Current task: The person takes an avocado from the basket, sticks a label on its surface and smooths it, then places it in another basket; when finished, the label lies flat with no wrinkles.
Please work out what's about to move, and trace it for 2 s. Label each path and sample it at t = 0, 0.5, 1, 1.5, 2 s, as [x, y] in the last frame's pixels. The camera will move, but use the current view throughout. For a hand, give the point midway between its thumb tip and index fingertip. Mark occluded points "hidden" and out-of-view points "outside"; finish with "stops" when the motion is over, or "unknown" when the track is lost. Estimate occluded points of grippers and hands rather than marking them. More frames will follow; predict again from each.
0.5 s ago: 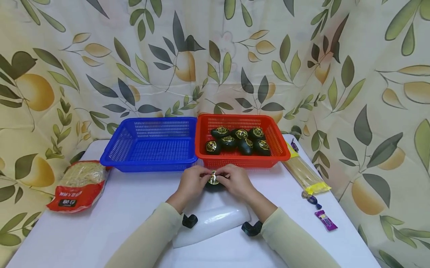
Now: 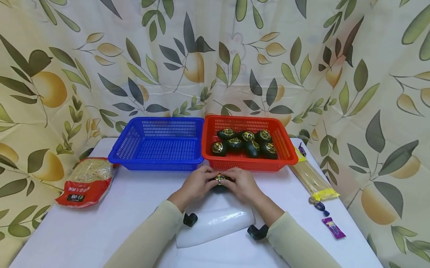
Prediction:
dark green avocado with gold label: [220, 185] [220, 184] [217, 185] [219, 184] [244, 177]
left hand: [227, 177] [226, 178] [222, 179] [221, 180] [225, 164]
right hand: [228, 178] [227, 177] [225, 179] [224, 180] [246, 177]

